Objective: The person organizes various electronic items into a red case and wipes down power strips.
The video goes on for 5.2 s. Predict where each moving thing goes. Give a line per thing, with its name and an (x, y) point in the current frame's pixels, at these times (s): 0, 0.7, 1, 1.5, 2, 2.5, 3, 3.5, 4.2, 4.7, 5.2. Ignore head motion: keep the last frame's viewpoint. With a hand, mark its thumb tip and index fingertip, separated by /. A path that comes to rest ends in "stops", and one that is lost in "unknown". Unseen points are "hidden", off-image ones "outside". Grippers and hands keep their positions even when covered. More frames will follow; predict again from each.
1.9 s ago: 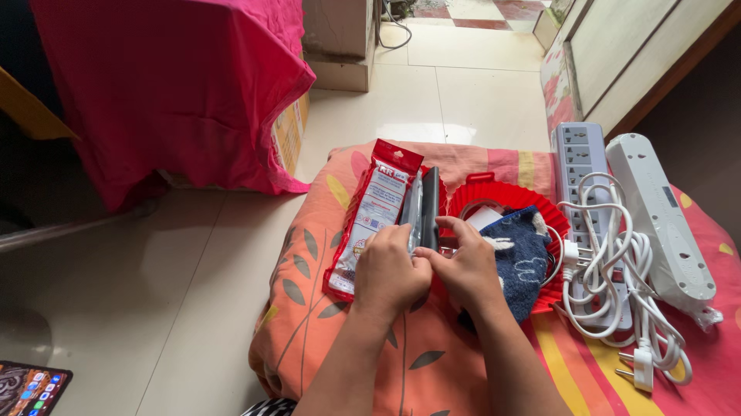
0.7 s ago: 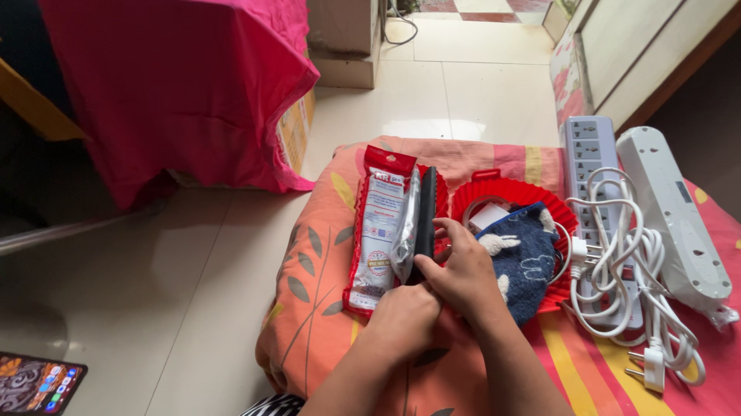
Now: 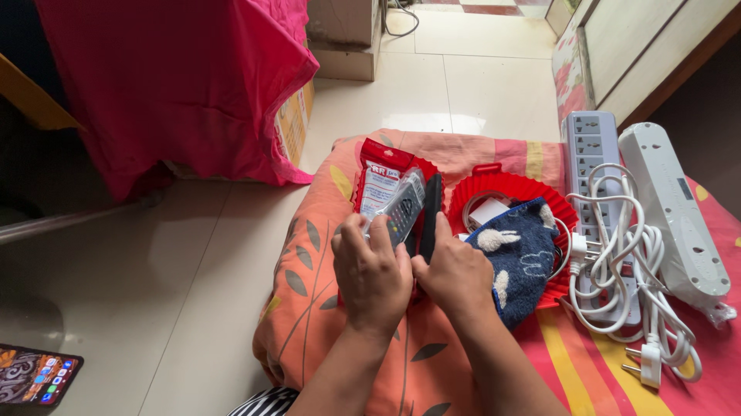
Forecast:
red and white remote packet: (375, 202) (375, 202) (375, 202) (399, 213) (388, 215) (373, 222) stops
black remote control: (431, 215) (437, 210) (443, 214) (450, 200) (450, 201) (451, 200) hidden hidden hidden hidden (453, 202)
remote in clear plastic wrap: (397, 211) (422, 213) (426, 220) (428, 219) (428, 217) (432, 212) (432, 218) (439, 215) (448, 215) (435, 207) (434, 208)
left hand: (399, 244)/(382, 219) (425, 274)/(423, 234) (403, 271)/(408, 242) (413, 267)/(394, 259) (416, 259)/(392, 257) (414, 251)/(401, 244) (388, 225)/(378, 223) (401, 241)/(406, 223) (413, 257)/(404, 225) (411, 247)/(402, 242) (411, 247)/(406, 242)
right hand: (415, 257)/(446, 212) (433, 242)/(439, 218) (422, 241)/(455, 213) (435, 242)/(433, 218) (431, 249)/(440, 221) (432, 243)/(444, 215) (432, 241)/(458, 214) (430, 244)/(459, 211) (454, 234)/(459, 208) (429, 240)/(451, 212) (417, 246)/(431, 219)

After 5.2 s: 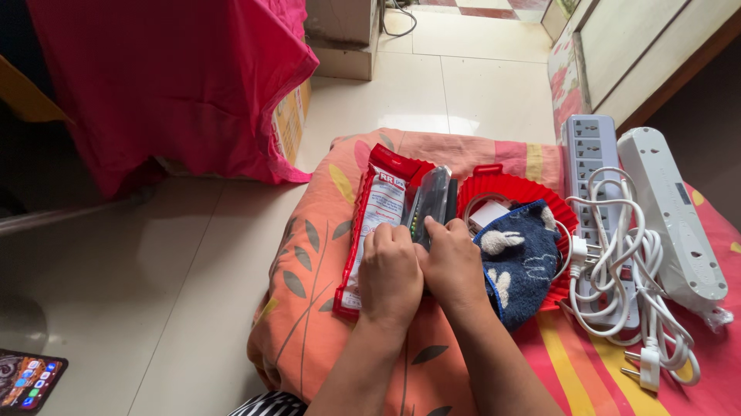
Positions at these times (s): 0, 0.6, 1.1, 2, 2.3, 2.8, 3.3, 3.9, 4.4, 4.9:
black remote control: (452, 202) (436, 222) (440, 216) (448, 205) (444, 206) (446, 203) (444, 183) (441, 180) (438, 178) (451, 223)
remote in clear plastic wrap: (432, 208) (422, 216) (419, 209) (426, 200) (429, 200) (431, 202) (432, 183) (427, 182) (430, 178) (433, 268)
red ribbed silicone basket: (421, 177) (421, 177) (439, 198) (446, 232) (455, 230) (466, 223) (458, 204) (455, 201) (455, 209) (462, 227)
left hand: (410, 247)/(405, 242) (416, 246)/(405, 229) (434, 274)/(429, 223) (430, 256)/(441, 213) (434, 246)/(434, 222) (442, 256)/(445, 225) (447, 223)/(438, 210) (453, 225)/(440, 210) (450, 230)/(436, 178) (456, 212)/(443, 179)
right hand: (415, 246)/(429, 219) (436, 234)/(441, 218) (438, 240)/(438, 218) (463, 228)/(464, 232) (465, 229)/(463, 234) (474, 219)/(472, 226) (467, 224)/(471, 214) (458, 219)/(471, 191) (461, 208)/(462, 206) (472, 208)/(467, 213)

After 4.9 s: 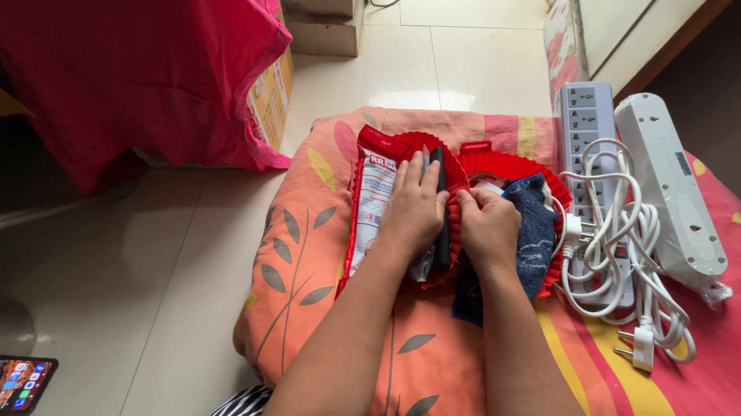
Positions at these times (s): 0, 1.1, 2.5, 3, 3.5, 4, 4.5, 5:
red and white remote packet: (370, 210) (386, 184) (350, 182) (355, 195) (344, 187) (343, 214) (335, 212) (335, 212)
black remote control: (441, 208) (444, 187) hidden hidden hidden hidden hidden hidden
remote in clear plastic wrap: (424, 257) (430, 205) (425, 208) (427, 208) (426, 208) (421, 218) (419, 220) (415, 201)
remote in clear plastic wrap: hidden (412, 210) (382, 201) (386, 196) (389, 192) (403, 197) (392, 197) (388, 200)
black remote with coloured buttons: hidden (415, 246) (407, 220) (409, 214) (409, 225) (405, 221) (401, 217) (404, 201)
red ribbed silicone basket: (449, 214) (417, 157) stops
left hand: (446, 197)/(432, 161) (404, 213)/(377, 193) (393, 221)/(365, 222) (391, 222)/(379, 217) (385, 227)/(355, 216) (394, 218)/(388, 210) (393, 230)/(380, 218) (390, 224)/(375, 221)
right hand: (462, 191)/(458, 197) (408, 221)/(448, 191) (415, 222)/(442, 194) (407, 227)/(439, 194) (409, 229)/(442, 198) (421, 221)/(434, 196) (431, 222)/(429, 215) (392, 237)/(410, 235)

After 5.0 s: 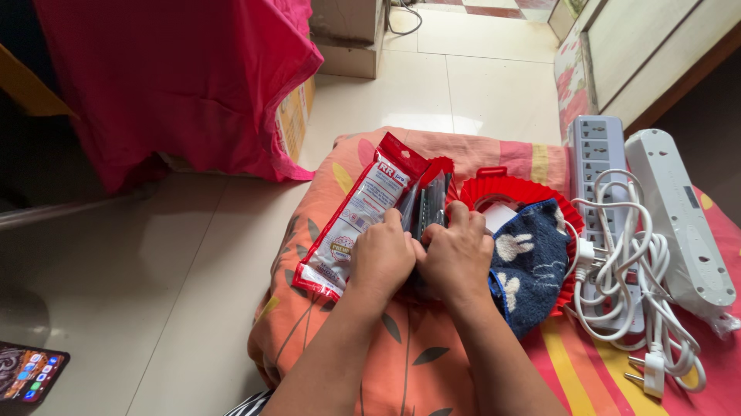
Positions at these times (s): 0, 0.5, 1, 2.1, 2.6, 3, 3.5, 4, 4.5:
red and white remote packet: (355, 217) (355, 217) (355, 217) (354, 220) (353, 218) (358, 220) (383, 200) (398, 188) (396, 208)
black remote control: hidden hidden (450, 196) (452, 205) (449, 212) (455, 203) (455, 203) (455, 198) (462, 211)
remote in clear plastic wrap: (433, 210) (435, 230) (439, 213) (434, 233) (431, 231) (436, 231) (438, 228) (438, 227) (455, 211)
remote in clear plastic wrap: (408, 208) (408, 212) (425, 204) (420, 224) stops
black remote with coloured buttons: (423, 210) (424, 224) (418, 212) (405, 207) (405, 205) (410, 216) stops
red ribbed silicone basket: (437, 170) (437, 170) (437, 170) (428, 219) (428, 217) (429, 219) (426, 224) stops
left hand: (409, 231)/(394, 227) (405, 228)/(394, 219) (417, 216)/(405, 232) (405, 226)/(392, 218) (403, 229)/(395, 224) (404, 231)/(411, 210) (362, 233)/(366, 194) (390, 224)/(386, 206) (396, 213)/(376, 206)
right hand: (409, 243)/(426, 242) (438, 228)/(448, 232) (425, 223)/(432, 226) (452, 235)/(461, 234) (441, 241)/(456, 223) (437, 224)/(461, 213) (416, 249)/(459, 206) (416, 248)/(456, 210) (472, 219)/(498, 188)

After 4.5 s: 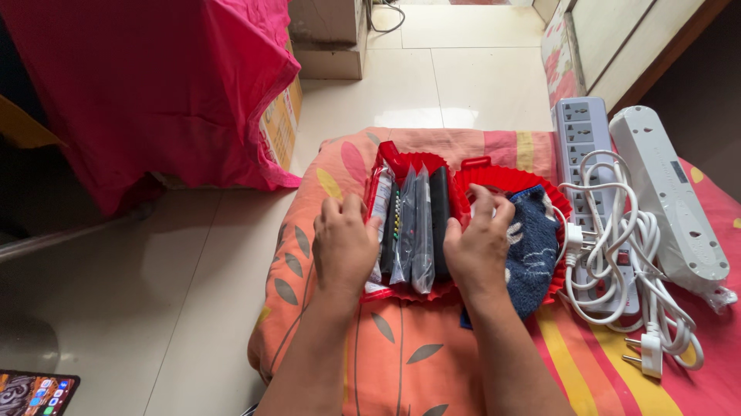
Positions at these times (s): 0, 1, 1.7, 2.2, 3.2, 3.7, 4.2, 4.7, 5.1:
red and white remote packet: (379, 214) (404, 193) (400, 176) (378, 219) (416, 189) (440, 186) hidden hidden hidden
black remote control: (440, 222) (440, 222) hidden hidden (426, 257) hidden hidden hidden hidden
remote in clear plastic wrap: (423, 231) (423, 231) (410, 238) (403, 241) (414, 245) hidden hidden hidden hidden
remote in clear plastic wrap: (405, 228) (405, 228) (398, 232) (393, 236) (407, 254) hidden hidden hidden hidden
red ribbed silicone basket: (412, 225) (425, 211) (421, 224) (416, 227) (428, 228) (437, 225) (418, 190) (416, 206) (405, 210)
left hand: (378, 219)/(359, 213) (453, 225)/(430, 209) (429, 208)/(415, 204) (358, 191)/(364, 182) (412, 204)/(425, 204) (458, 235)/(433, 227) (389, 180)/(398, 182) (381, 192)/(382, 189) (379, 201)/(376, 201)
right hand: (454, 218)/(477, 185) (506, 194)/(483, 197) (499, 191)/(484, 196) (433, 220)/(452, 194) (456, 204)/(458, 196) (466, 219)/(468, 206) (503, 201)/(503, 196) (496, 203)/(502, 195) (489, 202)/(493, 195)

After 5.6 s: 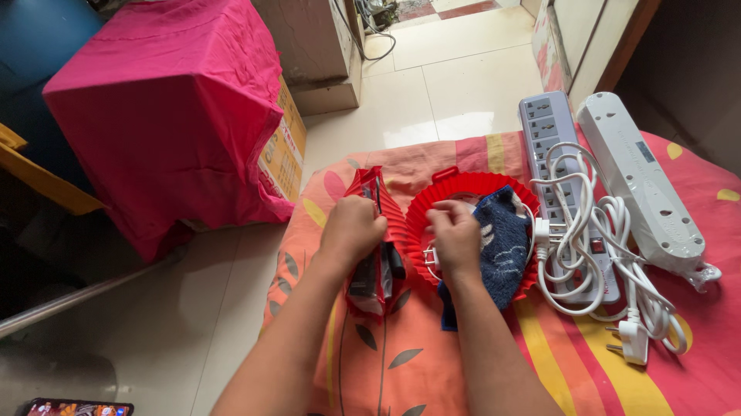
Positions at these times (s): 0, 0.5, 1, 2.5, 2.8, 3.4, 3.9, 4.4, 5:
red and white remote packet: (365, 260) (347, 234) (331, 225) (320, 228) (324, 226) (320, 226) (323, 222) (330, 225) (333, 228)
black remote control: (395, 263) (377, 226) (377, 226) (385, 226) (392, 237) (390, 237) (373, 202) (386, 236) (378, 217)
remote in clear plastic wrap: hidden (380, 246) (380, 246) (392, 215) (398, 212) (402, 214) (393, 201) (398, 216) (405, 238)
remote in clear plastic wrap: hidden hidden (347, 243) (354, 221) (359, 221) (362, 222) (358, 214) (353, 223) (365, 248)
black remote with coloured buttons: hidden hidden hidden (333, 233) (335, 237) hidden hidden (337, 227) (348, 239)
red ribbed silicone basket: (380, 243) (356, 242) (355, 235) (344, 241) stops
left hand: (380, 218)/(373, 222) (360, 236)/(306, 204) (336, 237)/(322, 221) (324, 245)/(318, 220) (325, 246)/(321, 218) (315, 244)/(311, 217) (326, 250)/(324, 224) (330, 247)/(319, 220) (339, 247)/(329, 233)
right hand: (432, 212)/(432, 208) (382, 236)/(400, 214) (411, 219)/(408, 214) (347, 274)/(346, 246) (347, 272)/(354, 251) (342, 269)/(342, 230) (350, 251)/(366, 221) (339, 262)/(332, 247) (381, 228)/(392, 210)

